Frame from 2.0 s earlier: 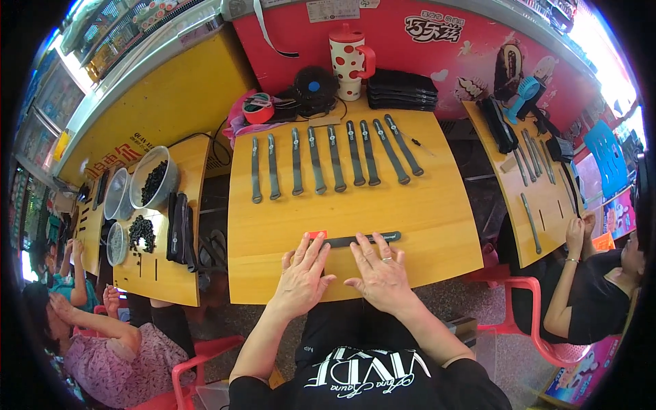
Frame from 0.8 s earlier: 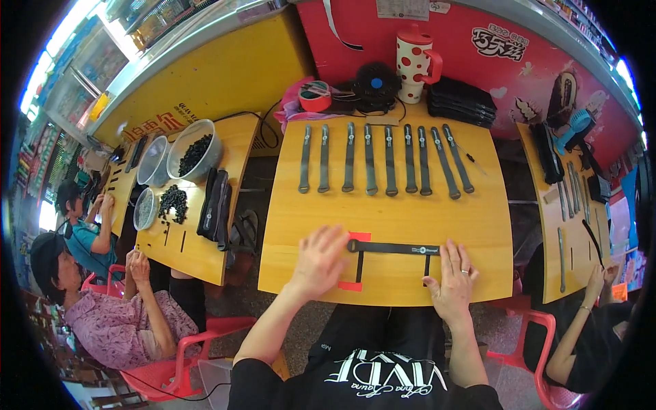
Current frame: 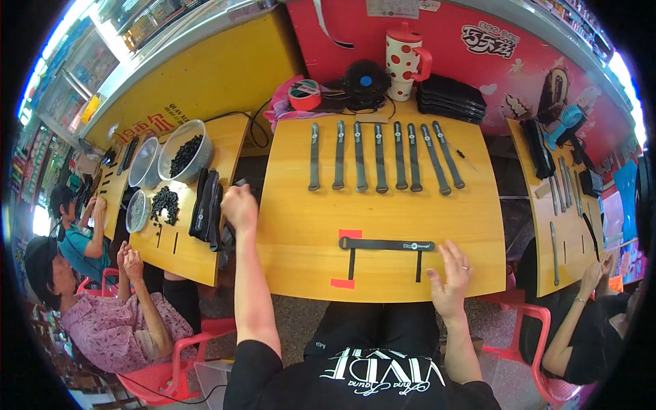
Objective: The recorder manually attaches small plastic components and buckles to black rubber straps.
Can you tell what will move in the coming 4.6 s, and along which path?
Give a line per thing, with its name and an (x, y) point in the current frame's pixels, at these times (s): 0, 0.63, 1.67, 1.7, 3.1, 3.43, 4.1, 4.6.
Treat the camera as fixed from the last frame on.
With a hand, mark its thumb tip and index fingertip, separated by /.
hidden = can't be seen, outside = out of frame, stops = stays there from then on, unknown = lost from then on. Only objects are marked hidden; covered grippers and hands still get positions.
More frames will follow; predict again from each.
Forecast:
black rubber strap with white logo: (243, 186) (409, 279) (392, 255) (392, 254) (393, 244) stops
left hand: (247, 184)/(243, 190) (370, 301)/(380, 294) (347, 257)/(349, 254) (347, 257)/(349, 253) (340, 254)/(341, 251) stops
right hand: (427, 270)/(443, 248) (464, 287)/(455, 261) (438, 267)/(439, 261) (437, 265)/(438, 259) (435, 261)/(440, 258) stops

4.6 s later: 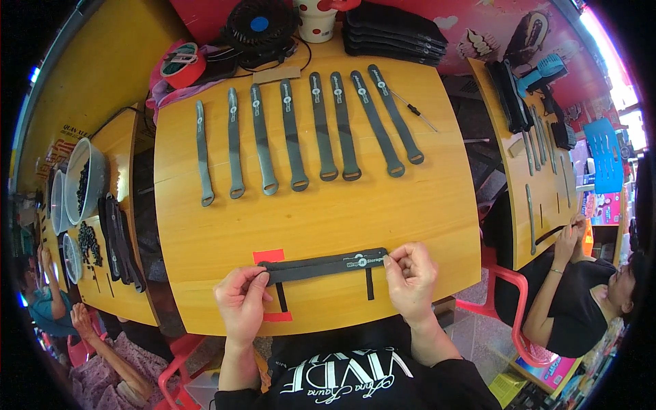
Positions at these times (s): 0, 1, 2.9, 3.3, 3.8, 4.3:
black rubber strap with white logo: (325, 270) (319, 309) (323, 272) stops
left hand: (264, 275)/(265, 273) (300, 320)/(298, 309) (266, 279)/(272, 283) stops
right hand: (388, 257)/(396, 259) (317, 308)/(307, 292) (387, 265)/(392, 245) (382, 262)/(391, 252) (386, 259)/(388, 259) (385, 258)/(389, 260)

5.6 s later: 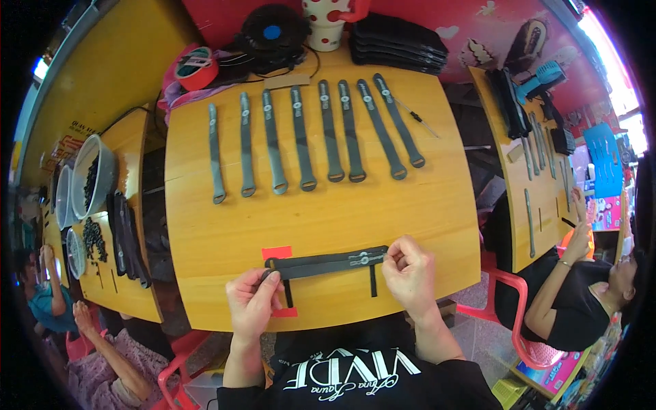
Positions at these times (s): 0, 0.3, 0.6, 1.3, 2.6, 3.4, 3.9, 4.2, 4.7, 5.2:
left hand: (274, 274)/(280, 278) (278, 273)/(281, 277) (279, 270)/(277, 273) (278, 270)/(275, 275) (296, 296)/(284, 273) (304, 282)/(298, 254) (350, 310)/(357, 253) (353, 314)/(359, 252) (370, 274)/(388, 250) (371, 277)/(385, 249)
right hand: (390, 255)/(393, 258) (399, 257)/(400, 259) (400, 257)/(401, 258) (400, 257)/(402, 258) (393, 253)/(397, 257) (394, 253)/(398, 256) (398, 258)/(400, 258) (392, 258)/(400, 252) (390, 257)/(398, 247) (376, 275)/(388, 279)

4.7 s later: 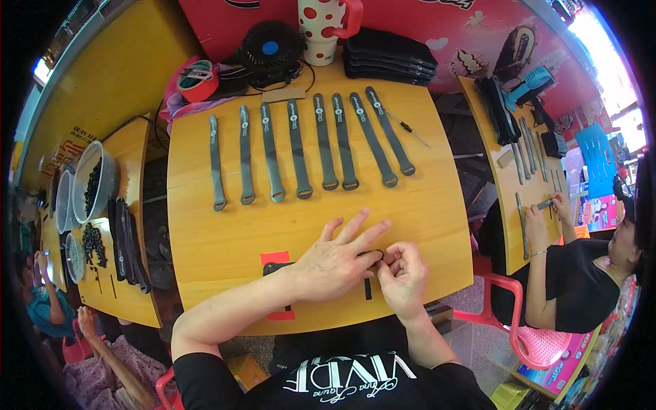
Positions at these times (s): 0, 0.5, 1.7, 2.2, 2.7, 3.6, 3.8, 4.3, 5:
black rubber strap with white logo: (328, 268) (327, 268) (317, 273) (288, 281) (246, 282) (327, 269) (324, 270) (323, 276) (132, 305)
left hand: (363, 277)/(380, 254) (364, 280)/(377, 253) (340, 289)/(358, 281) (275, 295)/(277, 294) (211, 282)/(222, 290) (275, 284)/(277, 266) (275, 283)/(274, 264) (331, 287)/(347, 276) (114, 288)/(122, 290)
right hand: (382, 261)/(390, 251) (369, 278)/(380, 281) (365, 286)/(371, 278) (368, 277)/(370, 261) (368, 277)/(369, 261) (377, 273)/(380, 260) (381, 275)/(381, 270) (358, 283)/(359, 268) (358, 276)/(363, 254)

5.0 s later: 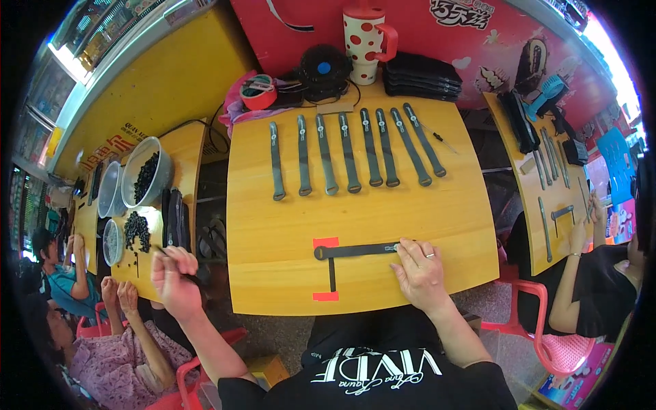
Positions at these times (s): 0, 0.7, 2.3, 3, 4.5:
black rubber strap with white logo: (184, 274) (277, 270) (250, 271) (379, 280) (367, 262)
left hand: (169, 256)/(177, 259) (327, 282)/(323, 258) (239, 282)/(236, 277) (329, 290)/(327, 289) (314, 269)/(311, 262)
right hand: (396, 267)/(402, 246) (413, 267)/(421, 247) (408, 273)/(424, 240) (432, 280)/(431, 278) (421, 255)/(424, 255)

